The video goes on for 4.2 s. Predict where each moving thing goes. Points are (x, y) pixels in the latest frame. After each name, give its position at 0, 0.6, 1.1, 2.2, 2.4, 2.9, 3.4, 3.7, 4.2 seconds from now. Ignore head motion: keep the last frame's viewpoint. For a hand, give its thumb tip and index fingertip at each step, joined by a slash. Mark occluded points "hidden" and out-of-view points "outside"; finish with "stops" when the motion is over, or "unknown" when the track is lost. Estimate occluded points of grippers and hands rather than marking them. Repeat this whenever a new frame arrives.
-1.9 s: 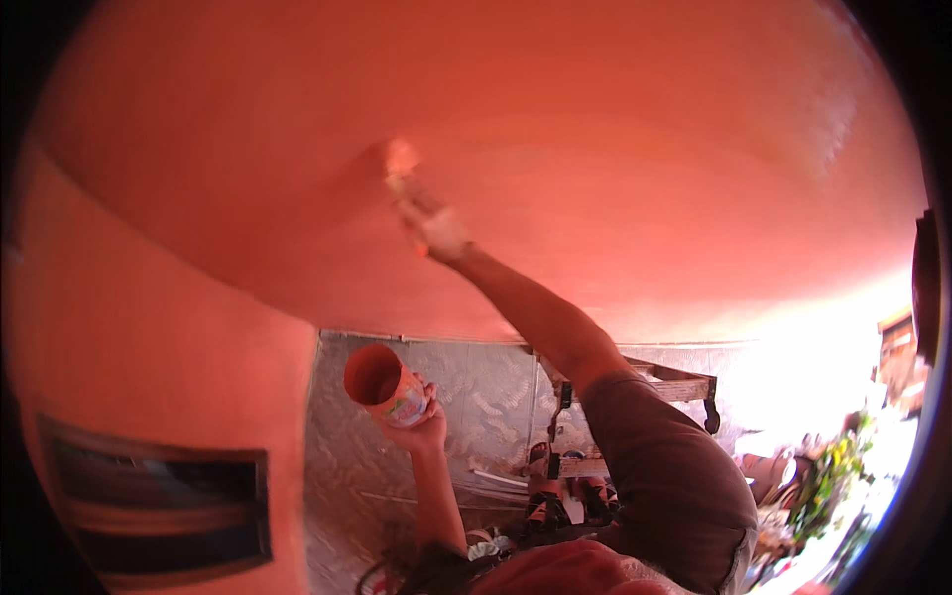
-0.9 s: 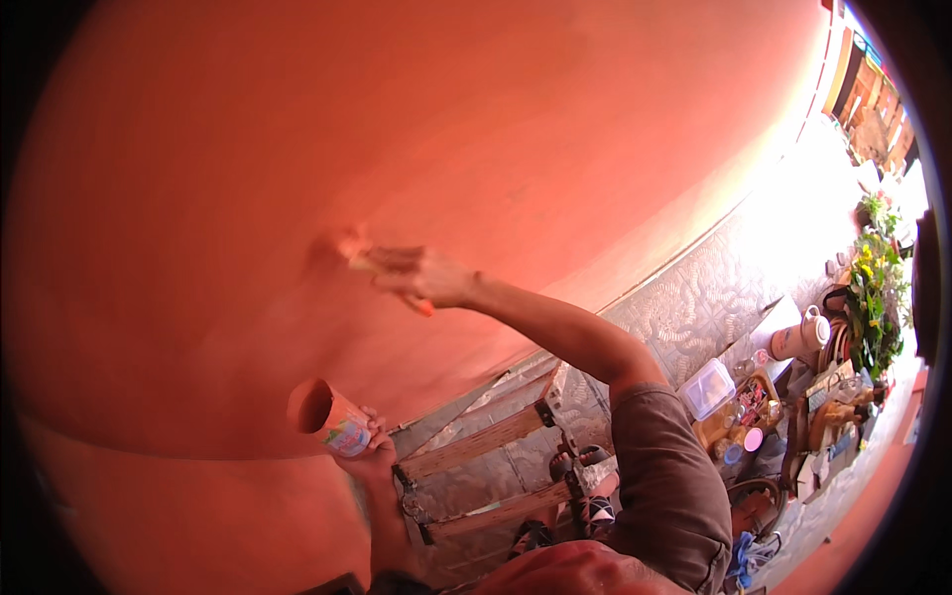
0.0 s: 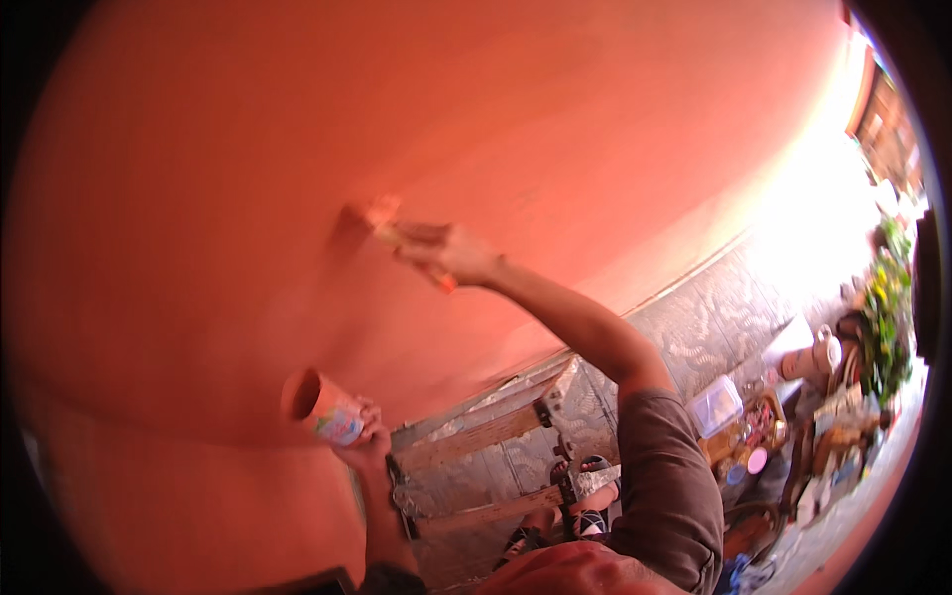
paintbrush with orange handle: (397, 238) (510, 153) (371, 200) (270, 280) (432, 175) (312, 260) (364, 213) (597, 137) (344, 214)
orange paint can with colorful label: (324, 408) (327, 448) (307, 469) (318, 475) (320, 449) (317, 415) (323, 401) (340, 379) (332, 384)
left hand: (326, 424)/(348, 394) (320, 465)/(338, 433) (307, 484)/(320, 450) (315, 484)/(326, 456) (313, 467)/(326, 434) (312, 430)/(322, 397) (316, 420)/(332, 386) (330, 397)/(356, 361) (323, 401)/(349, 369)
right hand: (436, 250)/(410, 234) (505, 179)/(500, 157) (403, 225)/(389, 218) (293, 294)/(272, 284) (442, 204)/(434, 191) (326, 286)/(313, 275) (377, 236)/(365, 231) (574, 145)/(567, 136) (368, 237)/(351, 230)

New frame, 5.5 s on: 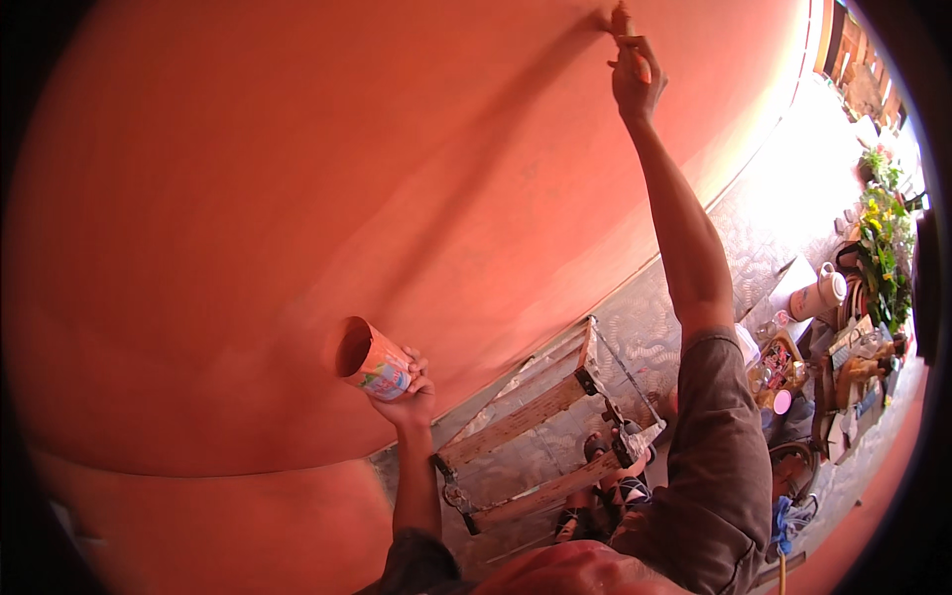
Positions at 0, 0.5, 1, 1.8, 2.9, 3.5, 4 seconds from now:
paintbrush with orange handle: (626, 40) (570, 72) (484, 124) (470, 126) (482, 161) (333, 297) (529, 138)
orange paint can with colorful label: (373, 360) (370, 354) (371, 363) (387, 368) (411, 418) (413, 410) (404, 391)
left hand: (363, 378)/(397, 346) (364, 380)/(396, 347) (364, 384)/(393, 350) (375, 392)/(397, 351) (409, 433)/(410, 401) (409, 429)/(410, 396) (398, 407)/(405, 374)
right hand: (619, 48)/(613, 44) (566, 96)/(558, 90) (490, 158)/(475, 127) (478, 151)/(465, 144) (483, 174)/(481, 172) (351, 303)/(324, 296) (533, 152)/(531, 151)

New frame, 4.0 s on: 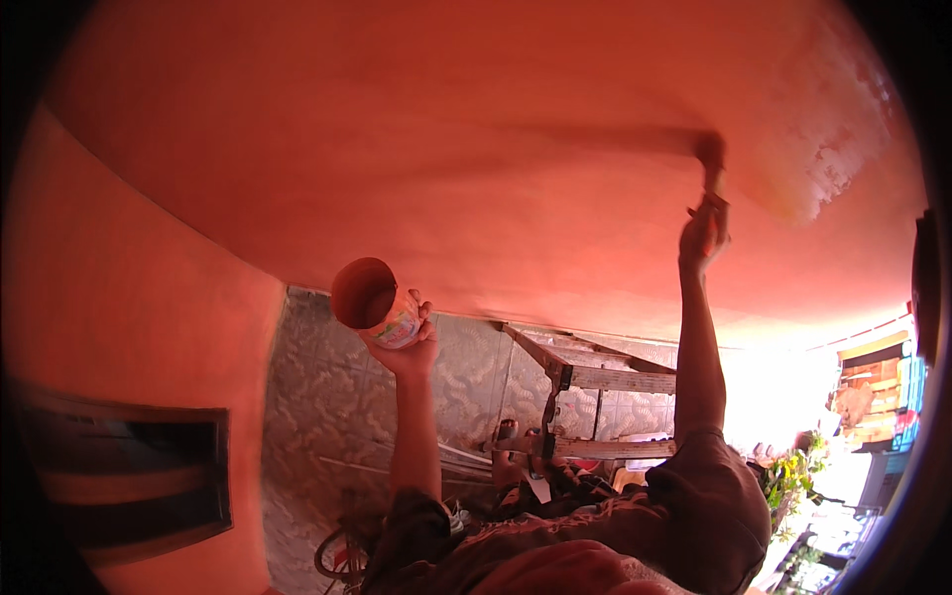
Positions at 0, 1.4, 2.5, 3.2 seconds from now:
paintbrush with orange handle: (712, 184) (777, 250) (764, 249) (737, 234)
orange paint can with colorful label: (378, 303) (451, 282) (505, 242) (454, 287)
left hand: (358, 316)/(393, 286) (436, 296)/(480, 268) (496, 252)/(532, 239) (438, 307)/(481, 277)
right hand: (704, 199)/(701, 195) (770, 250)/(769, 243) (752, 253)/(760, 246) (712, 239)/(716, 226)

